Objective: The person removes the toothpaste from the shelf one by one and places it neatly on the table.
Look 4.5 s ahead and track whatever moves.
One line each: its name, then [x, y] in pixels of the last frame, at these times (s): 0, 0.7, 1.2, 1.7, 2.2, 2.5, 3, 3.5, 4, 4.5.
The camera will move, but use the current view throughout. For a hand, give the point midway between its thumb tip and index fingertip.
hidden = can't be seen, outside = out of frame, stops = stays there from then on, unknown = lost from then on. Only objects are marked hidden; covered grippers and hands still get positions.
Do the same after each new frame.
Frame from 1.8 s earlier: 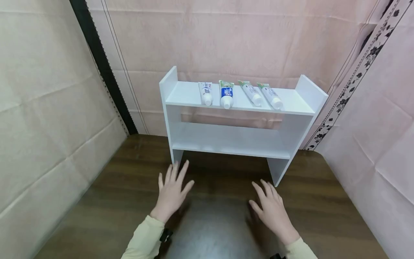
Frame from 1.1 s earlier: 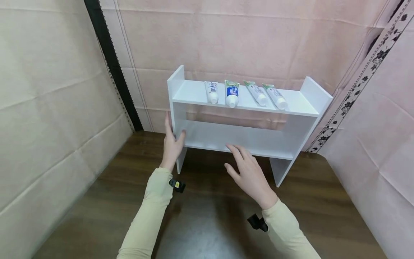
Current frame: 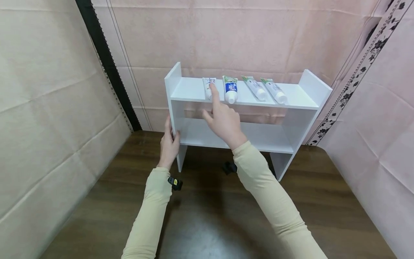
white toothpaste tube with blue lettering: [210, 88] [204, 98] [211, 114] [214, 140] [207, 173] [205, 184] [199, 189] [195, 192] [195, 192] [195, 196]
right hand: [205, 97] [202, 103] [212, 119] [216, 146] [205, 174] [201, 185] [194, 194] [190, 200] [190, 202] [204, 173]

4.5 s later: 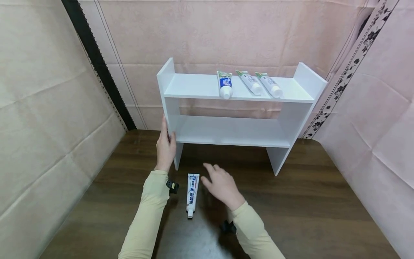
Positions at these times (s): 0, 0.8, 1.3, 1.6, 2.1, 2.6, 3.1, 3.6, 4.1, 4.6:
blue and green Crest toothpaste tube: [225, 83] [225, 83] [225, 84] [224, 87] [223, 89] [223, 91] [228, 111] [231, 141] [225, 182] [228, 189]
right hand: [201, 170] [227, 97] [220, 92] [220, 92] [222, 94] [224, 100] [231, 120] [237, 153] [230, 186] [228, 194]

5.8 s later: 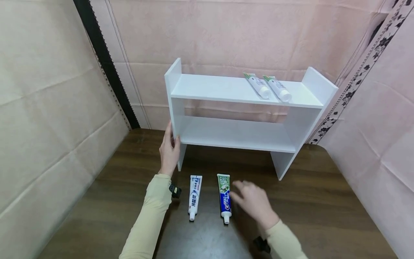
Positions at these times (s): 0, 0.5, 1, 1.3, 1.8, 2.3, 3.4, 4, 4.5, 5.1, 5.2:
slim white toothpaste tube with green end: [257, 85] [257, 85] [257, 86] [260, 91] [261, 94] [265, 101] [270, 153] [259, 187] [253, 192] [251, 196] [251, 196]
right hand: [230, 188] [260, 109] [260, 93] [262, 95] [264, 99] [269, 111] [274, 162] [261, 189] [252, 196] stops

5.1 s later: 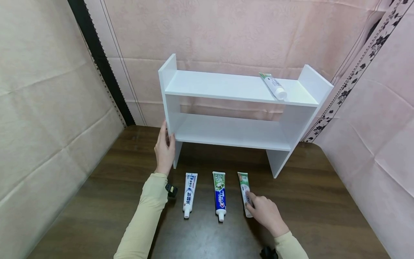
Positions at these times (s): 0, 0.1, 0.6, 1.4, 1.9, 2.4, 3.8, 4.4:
slim white toothpaste tube with green end: [274, 86] [274, 86] [274, 86] [275, 87] [276, 91] [280, 97] [282, 177] [276, 189]
right hand: [245, 198] [245, 197] [262, 156] [273, 89] [280, 94] [284, 101] [290, 177] [280, 187]

